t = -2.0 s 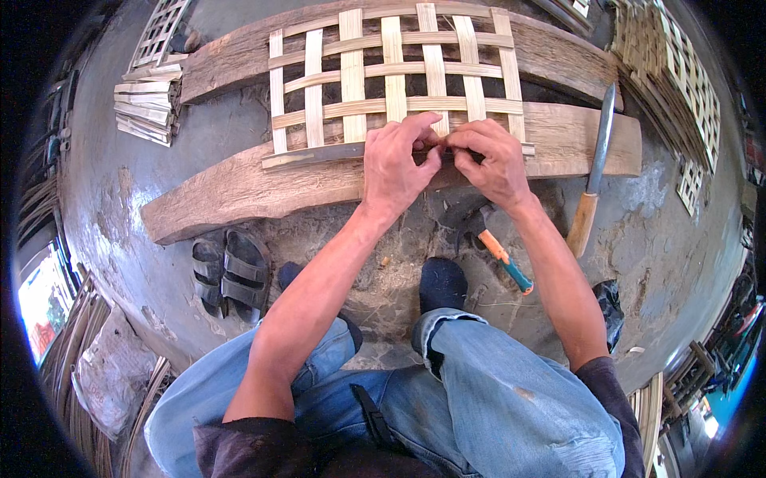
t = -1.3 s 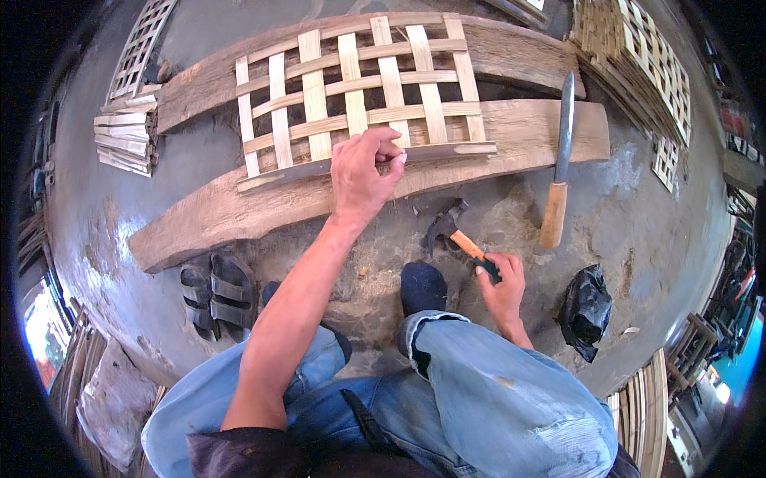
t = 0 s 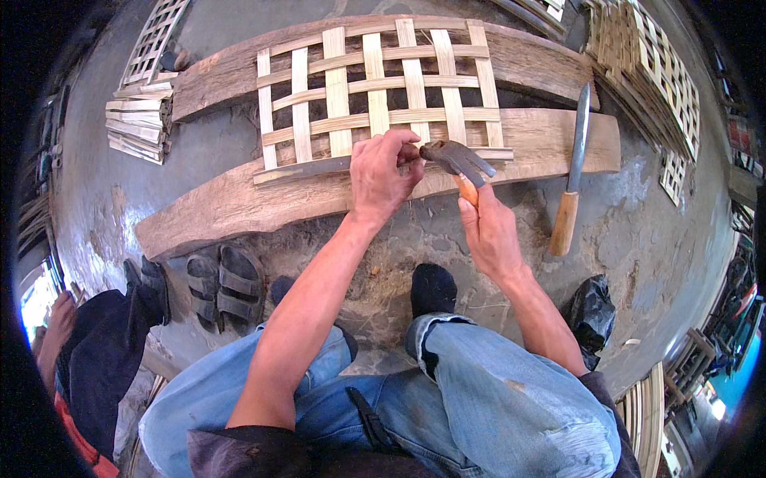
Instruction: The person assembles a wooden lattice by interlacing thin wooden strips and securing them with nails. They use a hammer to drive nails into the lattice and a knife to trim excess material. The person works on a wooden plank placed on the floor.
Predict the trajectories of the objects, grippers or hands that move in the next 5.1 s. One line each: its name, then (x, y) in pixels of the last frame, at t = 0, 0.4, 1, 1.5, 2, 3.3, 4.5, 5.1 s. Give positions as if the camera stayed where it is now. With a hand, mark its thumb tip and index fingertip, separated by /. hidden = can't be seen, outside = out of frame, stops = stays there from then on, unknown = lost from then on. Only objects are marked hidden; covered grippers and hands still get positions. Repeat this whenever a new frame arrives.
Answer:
claw hammer with orange and green handle: (466, 182) (465, 187) (491, 151) (532, 190) (648, 142) (474, 198) (447, 176) (445, 175)
left hand: (415, 161)/(415, 141) (415, 160)/(414, 138) (418, 166)/(416, 128) (390, 126)/(389, 123) (379, 159)/(370, 147) (397, 169)/(391, 155) (389, 158)/(381, 144) (391, 156)/(381, 142)
right hand: (460, 202)/(470, 191) (459, 202)/(471, 198) (472, 166)/(486, 166) (520, 199)/(514, 192) (619, 167)/(595, 137) (465, 202)/(465, 202) (438, 191)/(453, 182) (437, 194)/(451, 189)

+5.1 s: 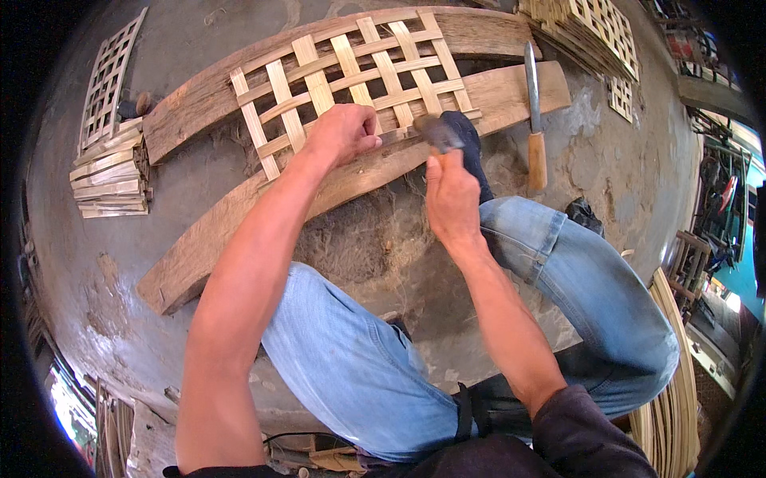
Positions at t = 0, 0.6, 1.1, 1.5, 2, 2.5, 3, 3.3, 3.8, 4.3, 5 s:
claw hammer with orange and green handle: (438, 143) (401, 161) (398, 157) (400, 158) (418, 157) (460, 140) (449, 145) (452, 143) (426, 146) (476, 143) (450, 145)
right hand: (430, 162)/(439, 156) (399, 182)/(416, 173) (395, 180)/(412, 174) (399, 180)/(416, 174) (414, 169)/(427, 168) (451, 149)/(455, 150) (441, 157)/(446, 158) (437, 155)/(445, 159) (418, 158)/(427, 162) (444, 155)/(450, 152) (427, 152)/(437, 154)

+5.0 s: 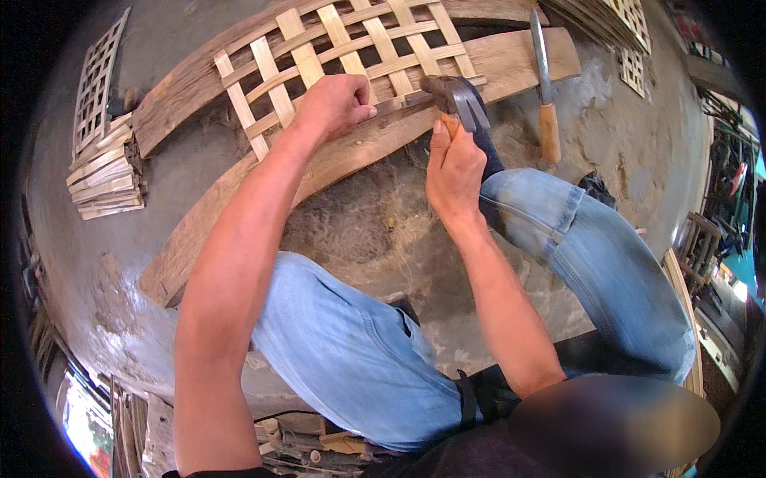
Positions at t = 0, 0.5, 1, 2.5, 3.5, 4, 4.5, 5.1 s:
claw hammer with orange and green handle: (452, 116) (427, 109) (561, 50) (493, 188) stops
left hand: (372, 110)/(356, 103) (369, 112)/(353, 104) (367, 108)/(353, 101) (237, 83)/(229, 83) (225, 65)/(220, 63) (571, 92)/(565, 77) (545, 36)/(538, 17) (449, 103)/(446, 80)
right hand: (425, 122)/(436, 125) (419, 120)/(430, 126) (558, 71)/(557, 74) (581, 206)/(577, 202) (600, 231)/(601, 226) (570, 72)/(587, 54) (567, 47)/(548, 32) (483, 82)/(478, 78)

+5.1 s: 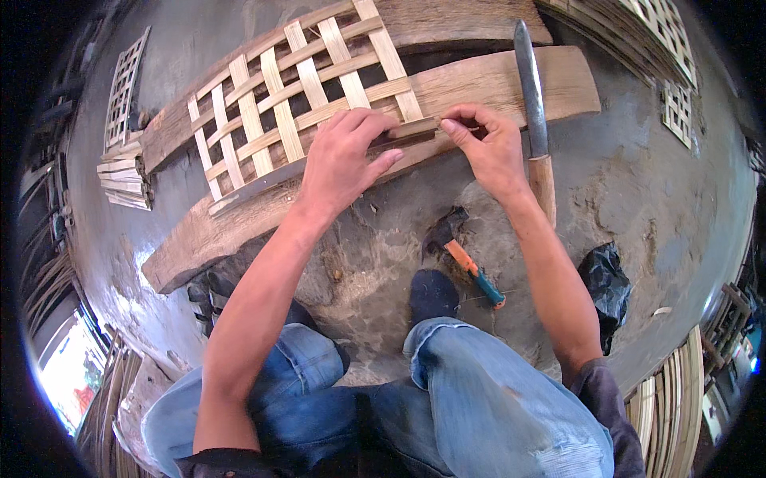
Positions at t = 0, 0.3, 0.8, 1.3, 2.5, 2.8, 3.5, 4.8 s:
left hand: (395, 154)/(391, 125) (401, 146)/(397, 122) (403, 141)/(398, 122) (403, 141)/(400, 122) (402, 134)/(397, 113) (403, 135)/(399, 117) (402, 132)/(397, 114) (417, 125)/(409, 95)
right hand: (445, 125)/(445, 119) (451, 118)/(451, 114) (448, 118)/(449, 110) (457, 114)/(456, 108) (430, 118)/(433, 107) (426, 119)/(428, 108) (425, 118)/(428, 108) (465, 183)/(472, 168)

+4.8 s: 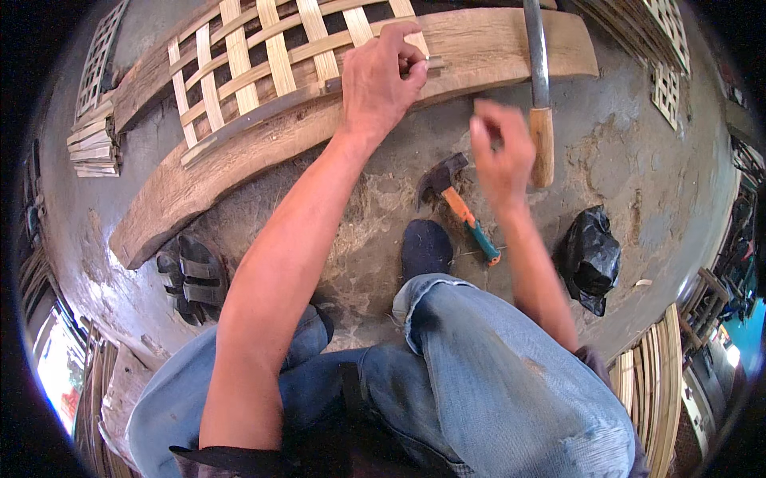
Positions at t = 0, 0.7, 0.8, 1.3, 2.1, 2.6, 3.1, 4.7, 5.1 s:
claw hammer with orange and green handle: (456, 203) (484, 92) (476, 87) (471, 79) (507, 111) (487, 85) (499, 53) (486, 74) (471, 75)
left hand: (422, 65)/(418, 33) (425, 64)/(421, 36) (422, 63)/(418, 36) (425, 61)/(419, 33) (398, 70)/(391, 61) stops
right hand: (468, 128)/(476, 113) (481, 106)/(474, 110) (477, 95)/(470, 104) (473, 90)/(466, 105) (504, 122)/(487, 128) (490, 96)/(476, 106) (493, 71)/(482, 81) (460, 87)/(468, 108) (460, 88)/(464, 96)

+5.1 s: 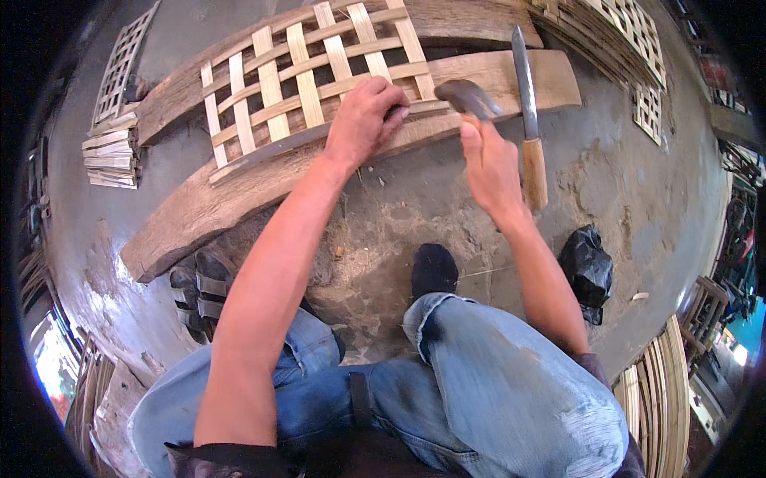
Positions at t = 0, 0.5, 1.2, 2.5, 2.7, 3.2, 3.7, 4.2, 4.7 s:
claw hammer with orange and green handle: (470, 115) (488, 214) (490, 225) stops
long knife with wooden handle: (529, 119) (529, 119) (529, 119) (439, 226) (433, 221) (544, 173) (540, 149) stops
left hand: (405, 112)/(401, 105) (266, 93)/(269, 81) (170, 185)/(171, 177) (215, 129)/(212, 114) (218, 135)/(214, 118) (223, 146)/(219, 126) (236, 156)/(229, 123) stops
right hand: (461, 126)/(464, 133) (483, 218)/(495, 211) (548, 187)/(567, 175) (453, 294)/(476, 265) (452, 294)/(475, 266) (532, 215)/(555, 204) (415, 54)/(428, 49) (422, 60)/(425, 48) (425, 60)/(427, 48)

